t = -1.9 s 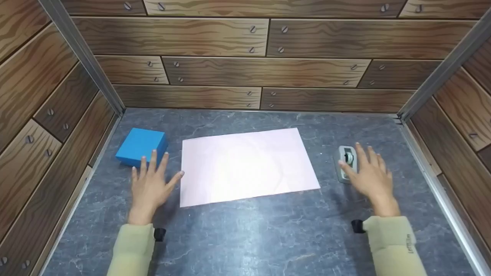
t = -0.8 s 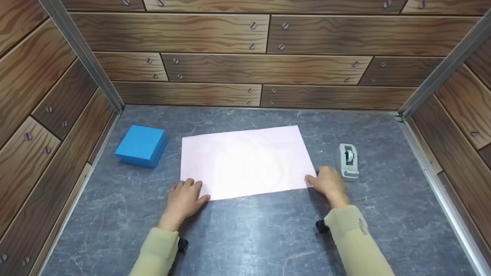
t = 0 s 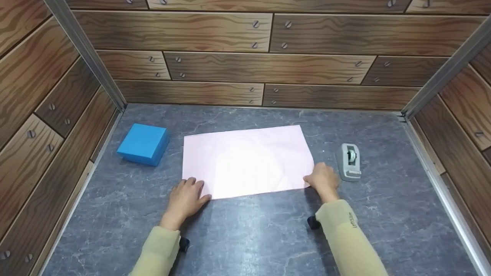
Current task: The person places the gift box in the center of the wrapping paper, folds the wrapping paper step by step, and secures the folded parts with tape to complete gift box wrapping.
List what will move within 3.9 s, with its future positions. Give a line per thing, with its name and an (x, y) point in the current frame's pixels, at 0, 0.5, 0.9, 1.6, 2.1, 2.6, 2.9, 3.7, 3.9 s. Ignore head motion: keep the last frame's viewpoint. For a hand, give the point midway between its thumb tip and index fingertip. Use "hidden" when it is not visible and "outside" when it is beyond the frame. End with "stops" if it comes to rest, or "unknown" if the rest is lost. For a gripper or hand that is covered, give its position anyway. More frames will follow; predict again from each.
pink and purple wrapping paper: (247, 162) (247, 162) (253, 165) (260, 175) (260, 180) stops
left hand: (215, 192) (215, 193) (217, 193) (221, 201) (219, 204) (200, 189) (170, 169) (147, 152) (148, 153)
right hand: (315, 180) (319, 175) (327, 183) (335, 200) (336, 208) (330, 195) (302, 186) (254, 175) (247, 175)

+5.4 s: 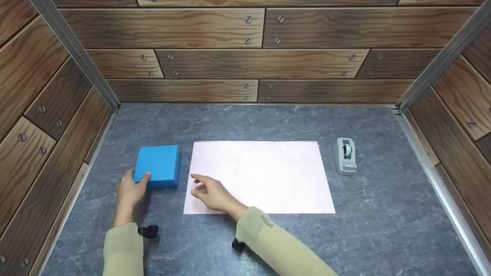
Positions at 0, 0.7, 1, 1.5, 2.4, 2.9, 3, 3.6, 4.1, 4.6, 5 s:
blue gift box: (158, 166) (165, 168) (173, 165) (199, 158) (246, 163) (255, 167) (256, 168) (257, 171) (257, 169) (254, 164) (254, 164)
left hand: (151, 173) (158, 173) (165, 169) (192, 165) (235, 173) (245, 177) (246, 177) (243, 180) (232, 189) (230, 181) (235, 169)
right hand: (200, 185) (191, 187) (199, 178) (228, 164) (273, 170) (282, 174) (283, 174) (284, 174) (288, 188) (286, 182) (284, 167)

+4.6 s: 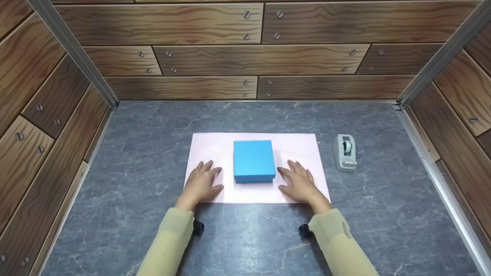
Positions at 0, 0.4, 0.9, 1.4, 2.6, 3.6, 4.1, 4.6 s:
left hand: (230, 179) (234, 167) (242, 167) (243, 167) (228, 179) unknown
right hand: (286, 179) (284, 164) (280, 164) (280, 163) (307, 173) (325, 195) (323, 196) (327, 183)

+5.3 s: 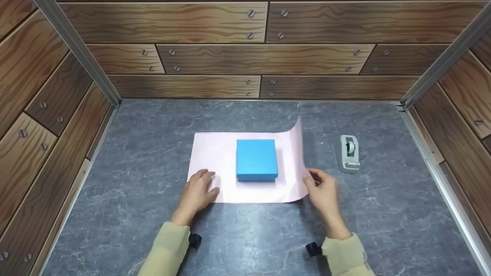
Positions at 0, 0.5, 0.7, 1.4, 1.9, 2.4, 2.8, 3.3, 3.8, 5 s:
pink and purple wrapping paper: (254, 167) (247, 166) (245, 166) stops
left hand: (224, 183) (236, 172) (247, 168) (258, 160) (257, 163) (252, 163) (249, 162) (249, 158) stops
right hand: (311, 175) (289, 174) (281, 174) (267, 180) (262, 182) (276, 164) (276, 163) (276, 164) (275, 164) (276, 156)

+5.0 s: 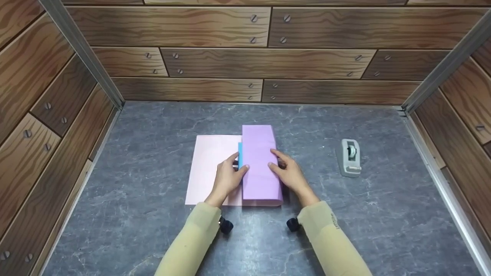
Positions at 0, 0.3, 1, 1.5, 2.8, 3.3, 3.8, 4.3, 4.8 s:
pink and purple wrapping paper: (245, 167) (245, 167) (244, 167) (244, 167) (245, 167) (245, 167) (247, 166) (250, 164) (255, 164)
left hand: (251, 161) (250, 161) (219, 169) (201, 184) (203, 184) (201, 174) (209, 166) (227, 162) (241, 160)

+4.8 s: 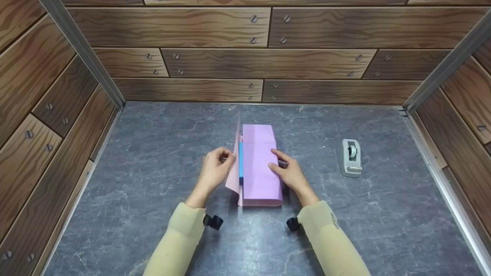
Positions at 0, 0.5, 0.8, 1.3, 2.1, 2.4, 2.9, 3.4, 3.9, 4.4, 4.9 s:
left hand: (241, 160) (256, 161) (262, 163) (266, 167) (267, 177) (266, 179) (266, 180) (262, 174) (256, 166) stops

